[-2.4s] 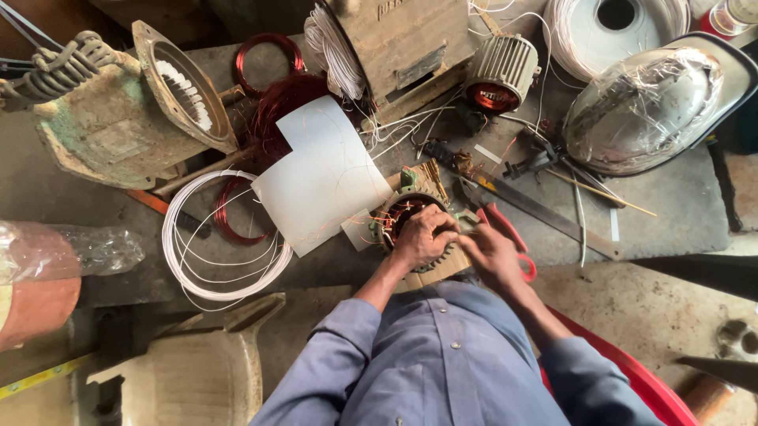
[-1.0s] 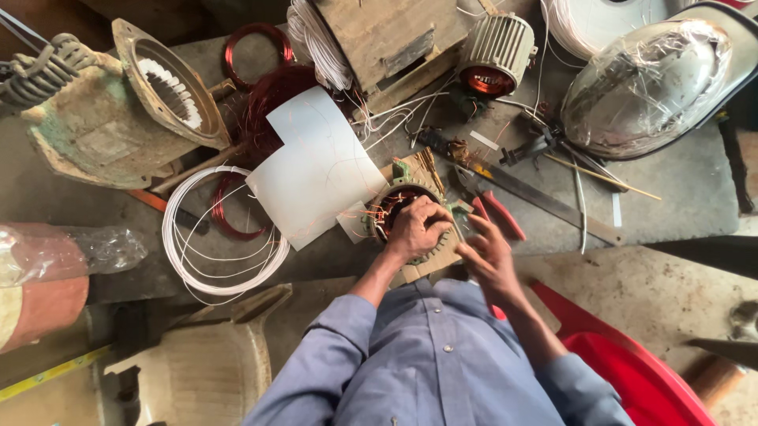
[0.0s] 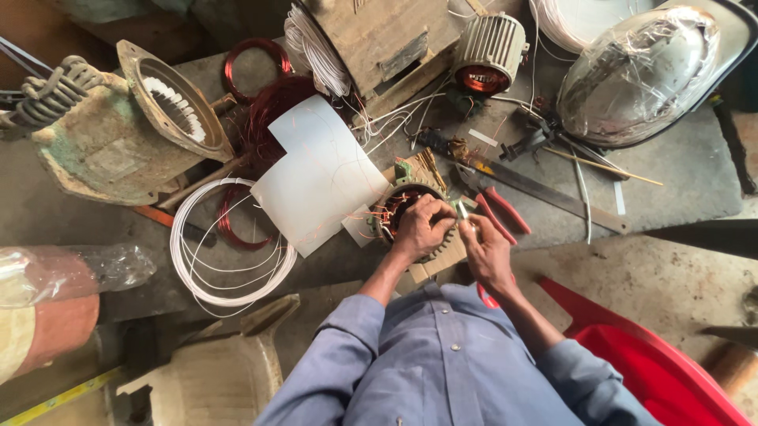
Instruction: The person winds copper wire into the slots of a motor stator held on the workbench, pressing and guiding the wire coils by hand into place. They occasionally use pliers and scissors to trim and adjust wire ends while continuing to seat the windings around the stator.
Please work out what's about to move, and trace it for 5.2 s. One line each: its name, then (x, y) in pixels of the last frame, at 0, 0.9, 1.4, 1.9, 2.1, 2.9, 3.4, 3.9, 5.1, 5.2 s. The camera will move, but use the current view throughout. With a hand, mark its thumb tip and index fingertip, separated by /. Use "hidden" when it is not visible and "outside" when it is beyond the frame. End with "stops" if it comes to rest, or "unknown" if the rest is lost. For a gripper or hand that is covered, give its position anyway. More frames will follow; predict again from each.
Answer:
red-handled scissors: (476, 254) (533, 187) (511, 181) (487, 277) (482, 278) (494, 235) (539, 190) (511, 236) (496, 255) (498, 258)
right hand: (462, 225)/(464, 221) (479, 232)/(484, 201) (476, 226)/(472, 212) (467, 239)/(466, 218) (473, 230)/(471, 218) (456, 224)/(474, 226) (482, 226)/(480, 207) (467, 225)/(469, 219) (514, 211)/(495, 214) (505, 216)/(491, 211)

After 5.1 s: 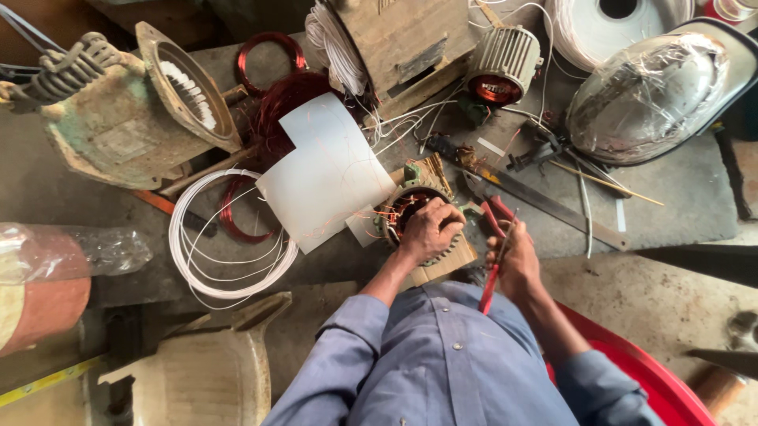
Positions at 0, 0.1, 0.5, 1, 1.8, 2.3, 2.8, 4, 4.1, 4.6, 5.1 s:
red-handled scissors: (496, 265) (498, 268) (468, 271) (468, 275) (466, 274) (492, 284) (500, 253) (521, 243) (519, 243) (515, 242) (508, 245)
right hand: (517, 222)/(497, 224) (508, 226)/(493, 221) (468, 239)/(467, 218) (473, 243)/(473, 226) (476, 241)/(472, 229) (498, 243)/(495, 230) (478, 224)/(473, 231) (469, 231)/(482, 228) (468, 227)/(480, 224) (482, 221)/(483, 217) (472, 223)/(476, 224)

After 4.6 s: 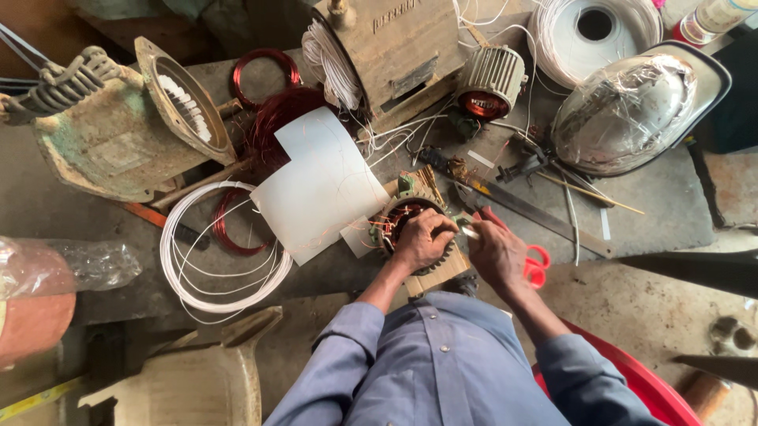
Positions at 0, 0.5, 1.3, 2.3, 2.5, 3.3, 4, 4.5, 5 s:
red-handled scissors: (506, 252) (499, 255) (479, 274) (496, 261) (508, 230) (494, 289) (467, 280) (482, 269) (537, 205)
right hand: (473, 232)/(474, 228) (463, 233)/(467, 235) (471, 226)/(473, 236) (475, 236)/(477, 243) (460, 243)/(471, 232) (482, 262)/(476, 244) (456, 233)/(458, 251) (464, 235)/(473, 250) (484, 243)/(482, 216)

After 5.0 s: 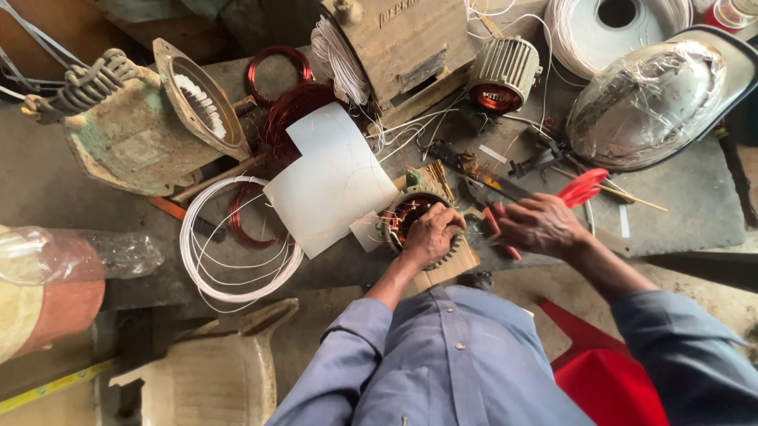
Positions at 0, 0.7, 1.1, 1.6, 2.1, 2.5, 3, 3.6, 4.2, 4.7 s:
red-handled scissors: (551, 201) (553, 291) (522, 298) (521, 300) (508, 323) (550, 330) (620, 274) (613, 261) (589, 245) (582, 240)
long white insulating sleeve: (590, 215) (590, 215) (590, 215) (590, 215) (590, 215) (590, 215) (590, 215) (590, 215) (570, 193) (577, 193)
left hand: (459, 227)/(461, 224) (453, 233)/(457, 226) (439, 219)/(437, 215) (438, 217)/(436, 214) (457, 214)/(456, 210) (521, 274)/(527, 269) (468, 321)/(463, 316) (538, 244)/(534, 246) (553, 213)/(554, 209) (556, 226)/(560, 220)
right hand: (495, 240)/(494, 212) (575, 251)/(553, 256) (518, 287)/(516, 270) (517, 311)/(507, 283) (518, 335)/(505, 321) (569, 356)/(559, 329) (627, 306)/(628, 279) (617, 290)/(609, 269) (591, 268)/(581, 250) (582, 265)/(586, 240)

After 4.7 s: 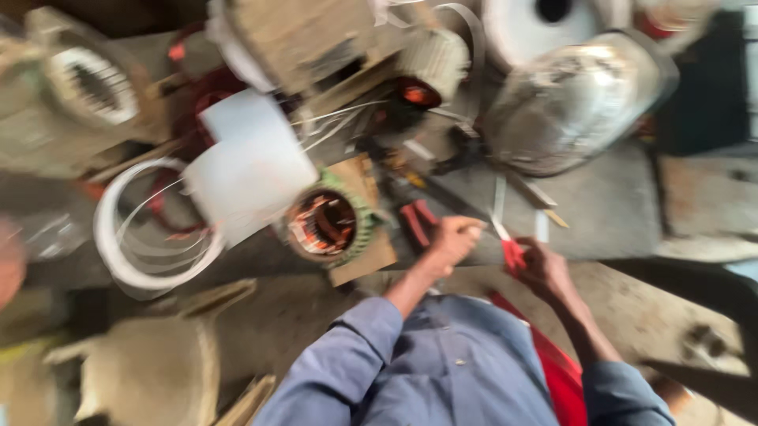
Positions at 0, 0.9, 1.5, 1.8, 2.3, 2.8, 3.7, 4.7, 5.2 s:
red-handled scissors: (507, 241) (477, 230) stops
short white sleeve piece: (474, 227) (395, 270) (412, 238) (403, 208) (404, 221) (389, 248) (383, 246) (356, 247) (360, 243)
copper winding lead wire: hidden (338, 253) (354, 218) (381, 214) (362, 216) (371, 244) (371, 243) (356, 243) (360, 241)
left hand: (481, 227)/(487, 220) (343, 271)/(342, 255) (349, 219)/(351, 211) (377, 217)/(378, 212) (358, 214)/(358, 207) (361, 247)/(363, 246) (362, 244)/(361, 243) (346, 242)/(358, 230) (363, 248)/(361, 238)
right hand: (508, 266)/(515, 241) (407, 269)/(405, 263) (427, 233)/(434, 231) (411, 209)/(424, 190) (400, 227)/(412, 204) (391, 253)/(395, 241) (398, 249)/(402, 239) (364, 253)/(361, 235) (363, 246)/(373, 224)

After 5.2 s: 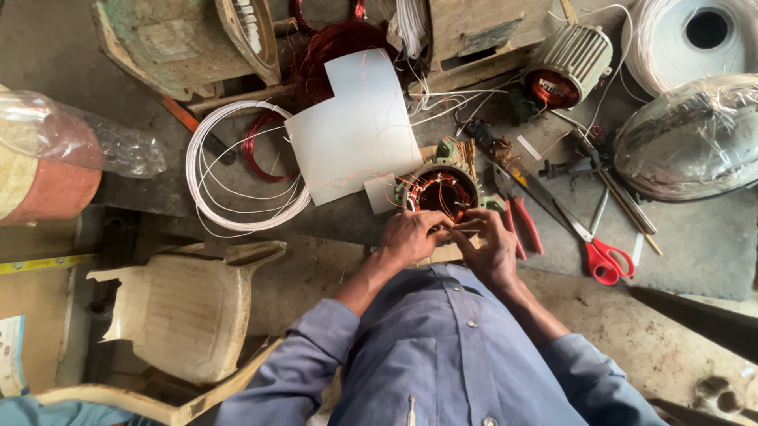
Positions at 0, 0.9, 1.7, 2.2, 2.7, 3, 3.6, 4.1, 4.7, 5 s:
red-handled scissors: (590, 241) (592, 242) (590, 247) (501, 274) (523, 264) (563, 257) (574, 238) stops
copper winding lead wire: (450, 227) (459, 234) (459, 231) (465, 234) (466, 228) (450, 232) (446, 229) stops
left hand: (451, 234)/(451, 224) (464, 239)/(467, 233) (461, 239)/(461, 234) (470, 241)/(470, 236) (470, 236)/(468, 231) (451, 237)/(451, 230) (446, 232)/(448, 226) (437, 226)/(441, 223) (434, 229)/(442, 226) (429, 227)/(441, 227)
right hand: (453, 232)/(469, 212) (591, 254)/(616, 229) (584, 267)/(605, 247) (500, 311)/(507, 270) (509, 294)/(525, 263) (553, 279)/(573, 266) (500, 242)/(506, 230) (460, 234)/(460, 226) (451, 234)/(455, 228) (450, 232)/(455, 225)

